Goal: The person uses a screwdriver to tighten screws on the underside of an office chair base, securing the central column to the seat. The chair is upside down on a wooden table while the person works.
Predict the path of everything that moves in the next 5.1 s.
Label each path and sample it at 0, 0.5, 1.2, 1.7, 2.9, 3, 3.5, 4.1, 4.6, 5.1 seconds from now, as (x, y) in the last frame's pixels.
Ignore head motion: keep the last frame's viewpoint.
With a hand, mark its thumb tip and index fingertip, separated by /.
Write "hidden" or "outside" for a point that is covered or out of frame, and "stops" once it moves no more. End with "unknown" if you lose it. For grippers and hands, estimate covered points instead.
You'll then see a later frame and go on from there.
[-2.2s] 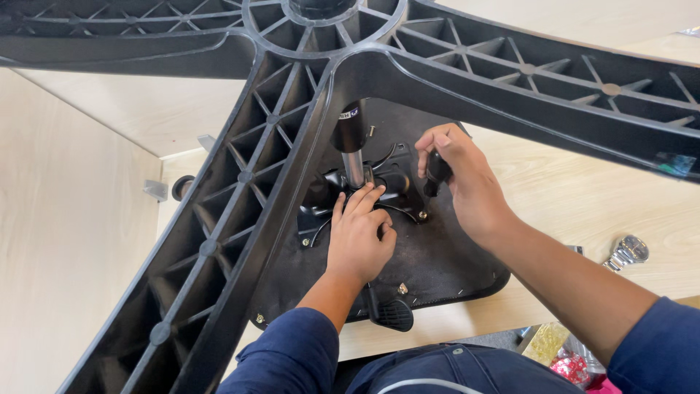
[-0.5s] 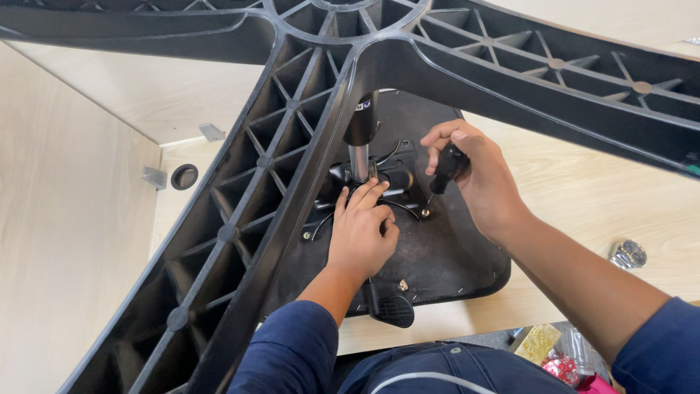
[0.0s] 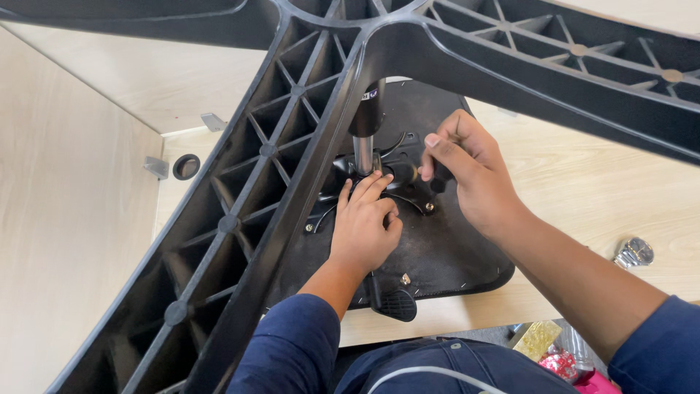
black-handled screwdriver: (441, 175) (446, 167) (450, 171) (456, 162) (438, 171) (439, 172) (445, 166) (442, 172) (437, 173) (451, 171)
left hand: (392, 217)/(390, 222) (394, 219)/(391, 224) (394, 219)/(391, 225) (393, 217)/(391, 221) (433, 202)/(432, 200) (433, 203)/(431, 202) (417, 207)/(417, 183) (379, 205)/(367, 182) (385, 219)/(367, 182) (383, 220)/(368, 182)
right hand: (430, 138)/(436, 150) (448, 123)/(455, 130) (453, 131)/(457, 145) (472, 121)/(449, 135) (433, 148)/(426, 167) (433, 147)/(426, 167) (457, 133)/(428, 151) (437, 136)/(438, 148) (434, 144)/(424, 157) (459, 129)/(441, 150)

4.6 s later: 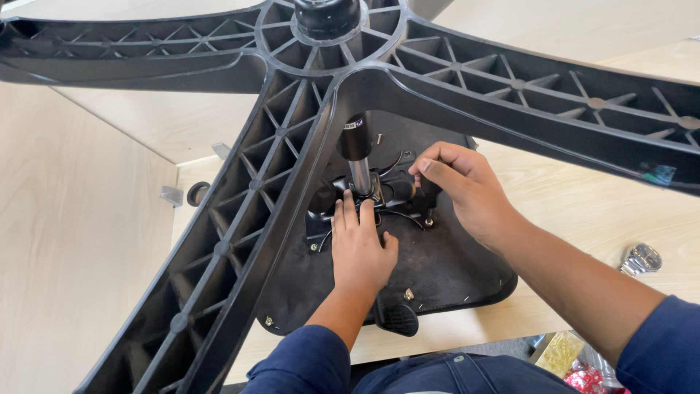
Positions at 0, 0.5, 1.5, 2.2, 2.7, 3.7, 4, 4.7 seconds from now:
black-handled screwdriver: (429, 192) (442, 189) (443, 197) (453, 193) (443, 191) (445, 193) (450, 185) (453, 188)
left hand: (384, 235)/(366, 200) (383, 237)/(366, 200) (389, 252)/(377, 197) (386, 238)/(375, 200) (390, 235)/(374, 196) stops
right hand: (424, 165)/(416, 176) (446, 150)/(432, 169) (452, 165)/(428, 175) (455, 152)/(443, 180) (444, 160)/(436, 174) (441, 154)/(452, 164) (460, 150)/(439, 159) (467, 146)/(455, 156)

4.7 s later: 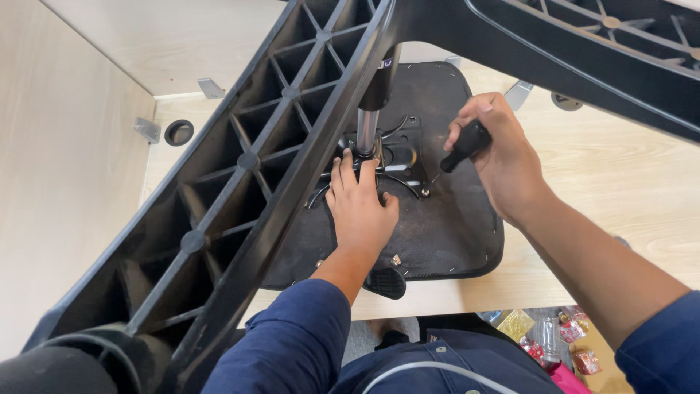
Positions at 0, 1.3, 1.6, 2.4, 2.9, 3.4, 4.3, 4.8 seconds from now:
black-handled screwdriver: (462, 149) (457, 153) (458, 144) (456, 147) (458, 154) (453, 153) (446, 153) (459, 152)
right hand: (485, 104)/(468, 115) (459, 115)/(471, 123) (474, 102)/(452, 120) (466, 109)/(446, 121) (460, 111)/(471, 122) (461, 117)/(451, 128) (452, 121)/(438, 134) (473, 112)/(466, 121)

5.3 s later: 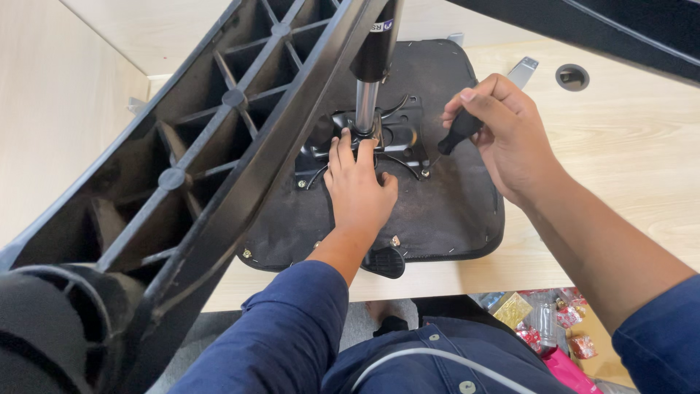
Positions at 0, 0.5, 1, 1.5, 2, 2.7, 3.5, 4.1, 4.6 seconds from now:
black-handled screwdriver: (458, 131) (459, 132) (447, 136) (461, 133) (461, 141) (463, 132) (467, 125) (439, 132) (454, 134)
right hand: (469, 93)/(475, 106) (479, 92)/(456, 109) (445, 101)/(452, 111) (482, 95)/(456, 110) (469, 98)/(468, 112) (463, 92)/(470, 103) (476, 75)/(474, 95) (428, 102)/(441, 112) (455, 103)/(459, 107)

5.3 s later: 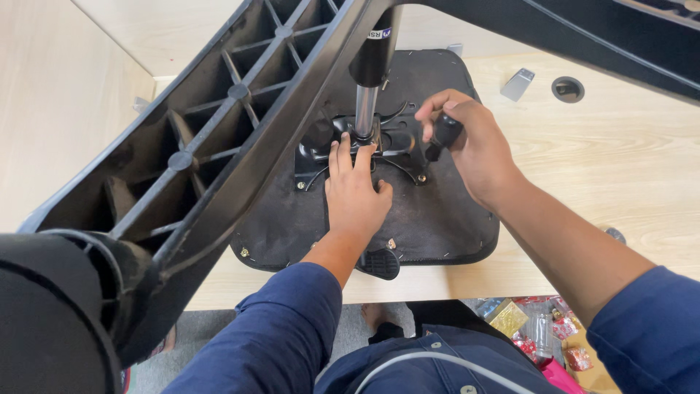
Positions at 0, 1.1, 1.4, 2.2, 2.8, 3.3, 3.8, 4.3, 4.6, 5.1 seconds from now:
black-handled screwdriver: (441, 137) (440, 135) (433, 133) (438, 145) (444, 150) (453, 153) (455, 149) (445, 156) (450, 158) (463, 151)
right hand: (451, 106)/(424, 117) (439, 96)/(425, 116) (410, 110)/(412, 125) (430, 160)/(445, 137) (449, 159)/(453, 134) (455, 158)/(469, 146) (461, 159)/(474, 127) (445, 159)/(461, 146) (444, 144)/(468, 144) (470, 163)/(476, 129)

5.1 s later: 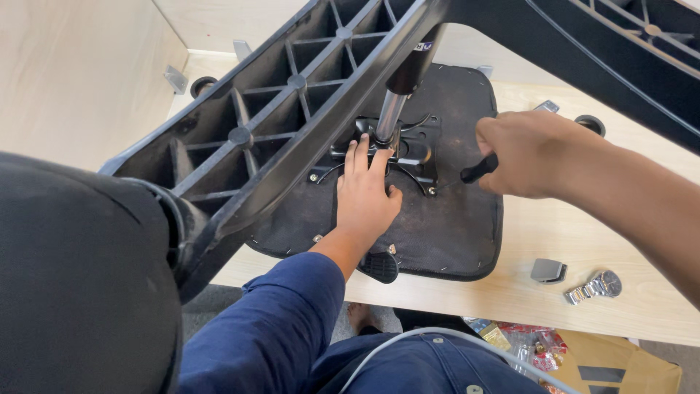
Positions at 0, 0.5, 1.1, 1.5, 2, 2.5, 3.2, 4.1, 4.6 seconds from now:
black-handled screwdriver: (478, 170) (483, 175) (472, 164) (468, 162) (466, 164) (461, 167) (505, 178) (511, 182) (484, 187)
left hand: (389, 189)/(389, 150) (389, 190)/(388, 151) (387, 190)/(386, 150) (390, 189)/(389, 150) (388, 190)/(387, 148) (387, 189)/(385, 150) (386, 188)/(382, 146) (325, 199)/(320, 194) (366, 185)/(358, 186)
right hand: (484, 182)/(493, 150) (485, 181)/(488, 166) (464, 160)/(489, 155) (472, 170)/(480, 155) (473, 174)/(480, 157) (469, 172)/(495, 164) (481, 184)/(501, 198) (507, 186)/(517, 191) (481, 187)/(495, 187)

